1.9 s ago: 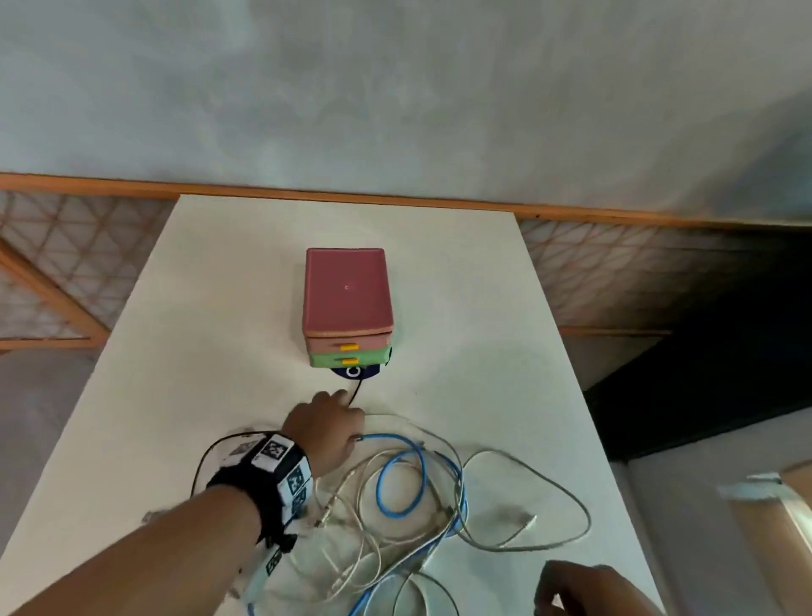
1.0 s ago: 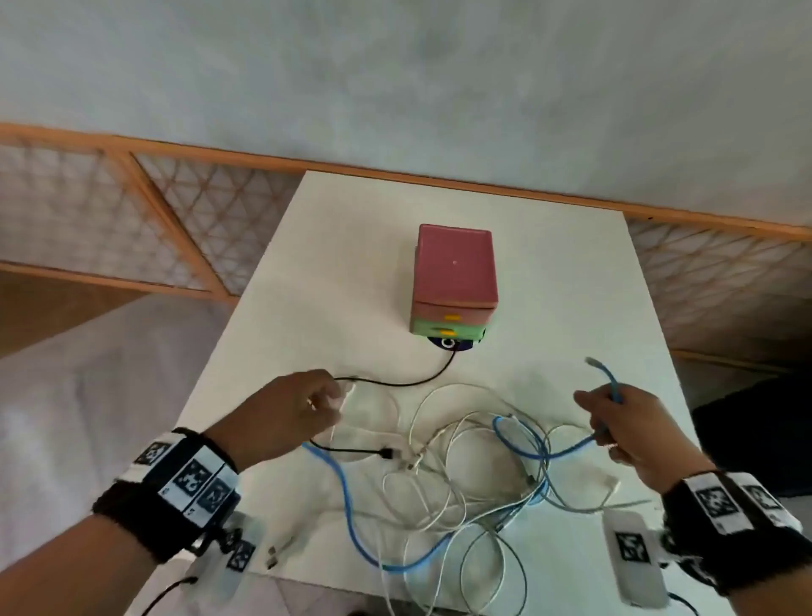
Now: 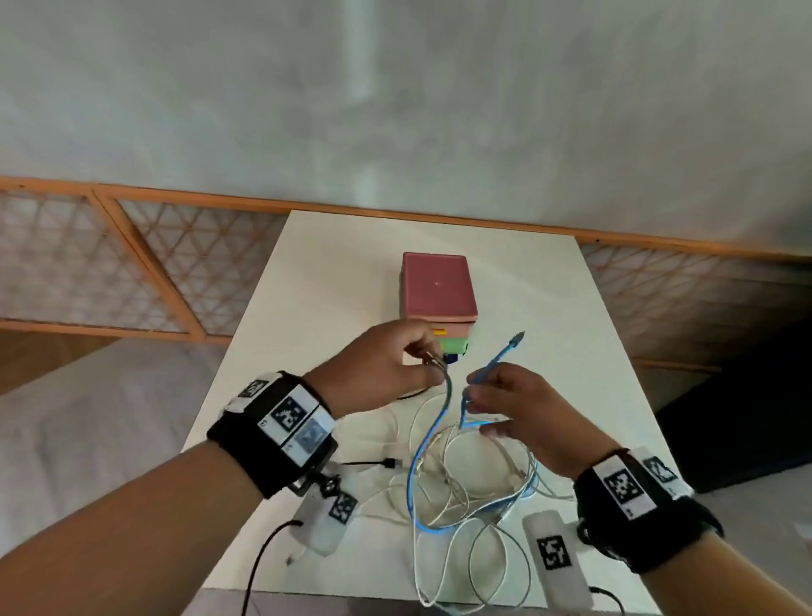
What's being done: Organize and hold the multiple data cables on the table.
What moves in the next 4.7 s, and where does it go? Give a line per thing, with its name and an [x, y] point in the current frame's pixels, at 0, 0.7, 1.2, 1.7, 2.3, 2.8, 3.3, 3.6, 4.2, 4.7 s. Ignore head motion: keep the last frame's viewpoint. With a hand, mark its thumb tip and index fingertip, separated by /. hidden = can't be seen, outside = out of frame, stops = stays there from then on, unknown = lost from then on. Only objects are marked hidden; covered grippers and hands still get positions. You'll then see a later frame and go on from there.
blue USB cable: [425, 514] [503, 316] [430, 470] [423, 471] [436, 372] [436, 413] [428, 453] [429, 495] [408, 521] [473, 518]
left hand: [440, 377]/[434, 366] [560, 111]/[587, 131] [472, 312]/[462, 329] [444, 349]/[416, 370] [456, 256]/[494, 282] [424, 425]/[441, 479] [453, 392]/[445, 408] [474, 444]/[470, 461] [430, 433]/[404, 446] outside
right hand: [467, 390]/[467, 389] [513, 188]/[502, 191] [462, 330]/[463, 310] [485, 343]/[492, 355] [424, 409]/[427, 385] [477, 337]/[430, 363] [458, 387]/[423, 393] [458, 387]/[442, 401] [460, 396]/[447, 402] [477, 386]/[472, 392]

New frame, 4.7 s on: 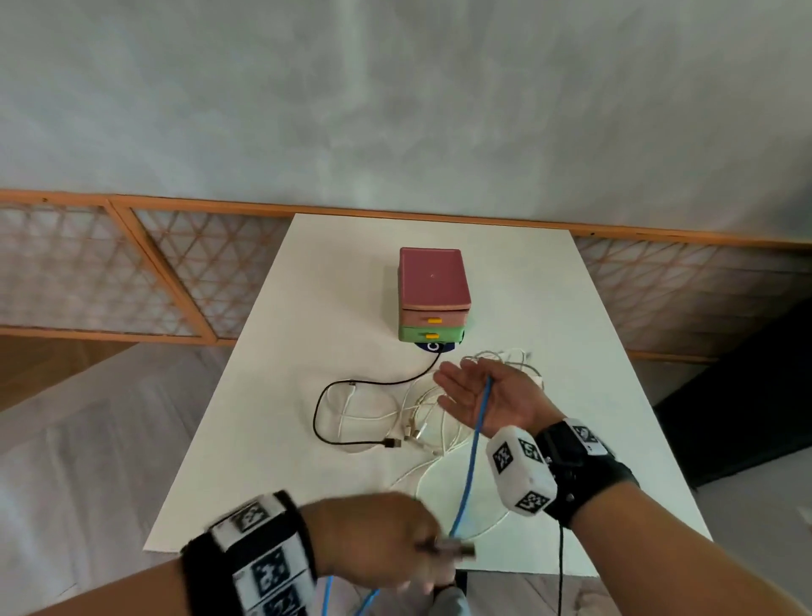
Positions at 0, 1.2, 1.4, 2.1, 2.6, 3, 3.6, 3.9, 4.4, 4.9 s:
blue USB cable: [467, 489] [354, 545] [383, 484] [403, 419] [456, 421] [434, 439] [355, 545] [386, 509] [336, 590] [344, 535]
white USB cable: hidden hidden [477, 442] [488, 387] [477, 403] [434, 374] [467, 424] [461, 475] [439, 476] [460, 424]
left hand: [455, 561]/[423, 572] [438, 499]/[418, 498] [411, 350]/[427, 379] [419, 291]/[446, 300] [478, 281]/[504, 308] [440, 292]/[472, 328] [404, 419]/[405, 448] [464, 388]/[445, 406] [407, 583]/[390, 577] [367, 419]/[375, 438]
right hand: [467, 364]/[461, 369] [529, 455]/[550, 523] [504, 420]/[525, 436] [467, 359]/[469, 354] [474, 316]/[472, 308] [432, 358]/[404, 381] [438, 355]/[422, 357] [442, 378]/[403, 379] [460, 356]/[448, 363] [469, 370]/[450, 368]

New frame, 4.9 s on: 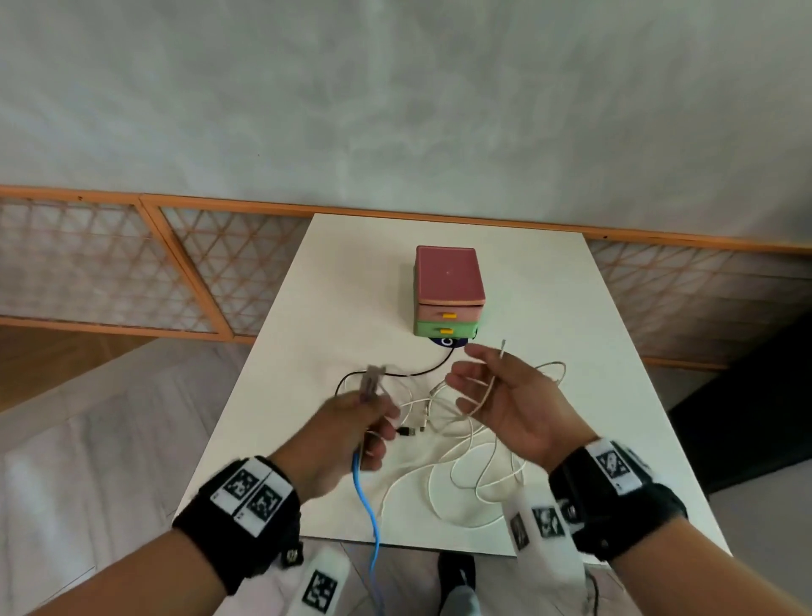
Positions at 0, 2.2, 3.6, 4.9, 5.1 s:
blue USB cable: [365, 505] hidden [360, 461] [404, 469] [367, 512]
black USB cable: [355, 375] [355, 375] [368, 423] [425, 432] [426, 411]
white USB cable: [476, 406] hidden [435, 437] [396, 462] [396, 531]

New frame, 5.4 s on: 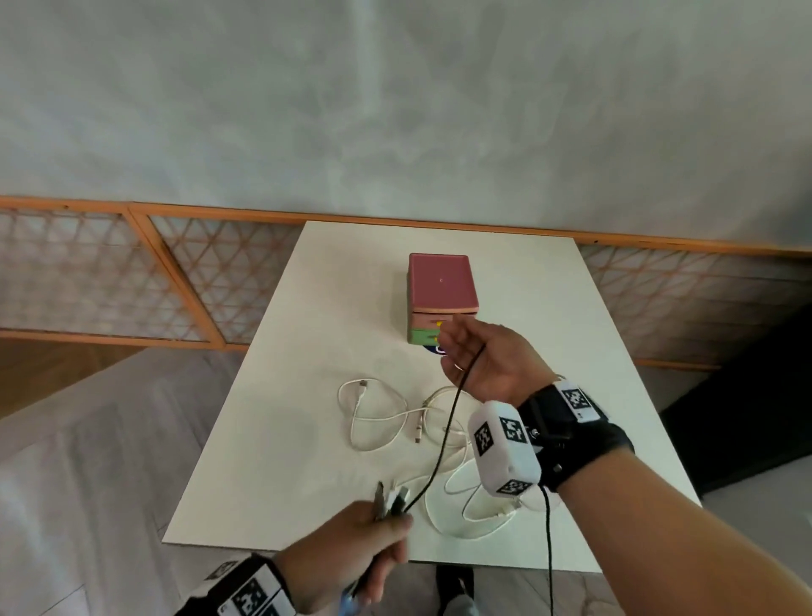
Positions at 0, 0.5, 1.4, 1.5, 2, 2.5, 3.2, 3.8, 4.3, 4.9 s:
blue USB cable: [349, 599] [375, 579] [345, 477] [338, 481] [367, 475] [363, 486] [351, 484] [371, 434] [417, 424] [370, 535]
black USB cable: [447, 432] [458, 543] [356, 476] [349, 481] [374, 475] [375, 487] [360, 485] [379, 443] [427, 442] [357, 412]
white USB cable: [393, 559] [393, 574] [372, 504] [312, 365] [378, 490] [389, 509] [374, 501] [354, 361] [434, 465] hidden
white USB cable: [374, 415] [374, 415] [350, 368] [348, 366] [403, 360] [445, 351] [412, 321] [404, 320] [485, 340] [398, 406]
left hand: [412, 512]/[403, 555] [449, 502]/[448, 505] [340, 369]/[367, 378] [333, 375]/[361, 385] [384, 355]/[401, 362] [369, 367]/[381, 377] [348, 381]/[359, 388] [378, 356]/[403, 381] [432, 312]/[430, 343] [398, 426]/[364, 459]
right hand: [461, 321]/[452, 318] [441, 419]/[420, 444] [345, 396]/[359, 414] [344, 392]/[361, 403] [411, 373]/[412, 383] [470, 386]/[474, 395] [403, 380]/[407, 380] [411, 396]/[415, 398] [460, 415]/[457, 439] [351, 450]/[348, 461]

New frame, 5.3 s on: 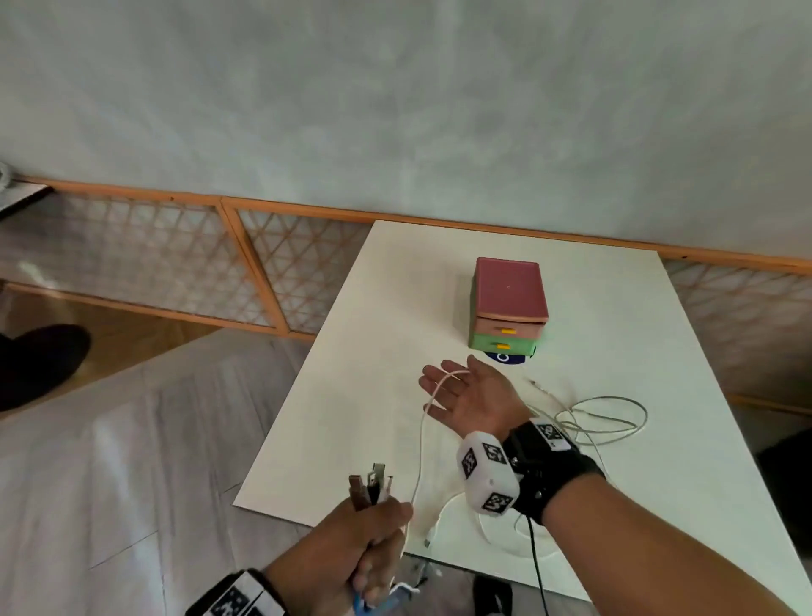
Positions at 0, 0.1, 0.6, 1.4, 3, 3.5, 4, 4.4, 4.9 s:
blue USB cable: [363, 605] [362, 600] [359, 579] [393, 573] [372, 510] [437, 506] [478, 471] [486, 477] [444, 522]
black USB cable: [376, 486] [353, 515] hidden hidden hidden [433, 520] [484, 456] [494, 524] [458, 558]
white USB cable: hidden hidden hidden hidden hidden [449, 534] [501, 511] [509, 514] [471, 561]
white USB cable: [424, 425] [438, 457] [485, 451] [504, 498] [442, 559] [441, 564] [514, 526] [515, 542] hidden
white USB cable: hidden hidden hidden [608, 519] [608, 519] [591, 469] [590, 463] [579, 470] [570, 425]
left hand: [417, 515]/[369, 544] [394, 545]/[353, 580] [421, 487]/[411, 520] [423, 581]/[422, 585] [444, 450]/[437, 467] [509, 407]/[520, 424] [511, 348]/[542, 387] [493, 316]/[490, 371] [485, 405]/[450, 432]
right hand: [464, 357]/[448, 369] [485, 352]/[467, 358] [496, 399]/[490, 401] [561, 396]/[562, 400] [570, 599]/[569, 601] [530, 528]/[527, 517] [511, 374]/[515, 362] [524, 341]/[533, 367] [526, 358]/[512, 365]

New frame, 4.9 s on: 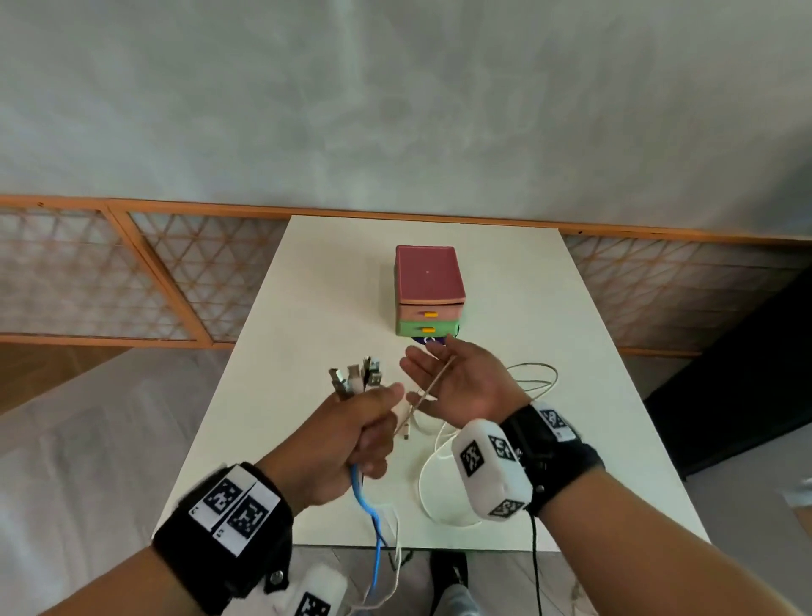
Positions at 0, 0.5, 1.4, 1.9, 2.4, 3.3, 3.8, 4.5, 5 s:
blue USB cable: [368, 508] [355, 521] [391, 528] hidden hidden hidden [348, 513] [417, 458] [434, 426]
black USB cable: [383, 540] [343, 528] [377, 534] hidden hidden hidden [346, 539] [413, 489] [428, 433]
white USB cable: [396, 540] [368, 568] [409, 542] hidden hidden hidden [365, 539] [435, 495] hidden
white USB cable: [429, 391] [394, 462] [467, 487] [517, 477] [462, 475] [500, 475] [423, 543] [505, 443] [491, 352]
left hand: [400, 388]/[367, 419] [390, 392]/[391, 415] [444, 422]/[433, 429] [381, 608]/[360, 596] [356, 600]/[344, 555] [409, 574]/[389, 565] [368, 391]/[379, 408] [445, 341]/[465, 347] [454, 323]/[471, 326]
right hand: [441, 338]/[428, 346] [417, 384]/[401, 385] [437, 376]/[410, 387] [482, 374]/[479, 372] [483, 367]/[474, 367] [474, 366]/[467, 363] [474, 533]/[464, 536] [479, 381]/[477, 394] [490, 396]/[479, 395]

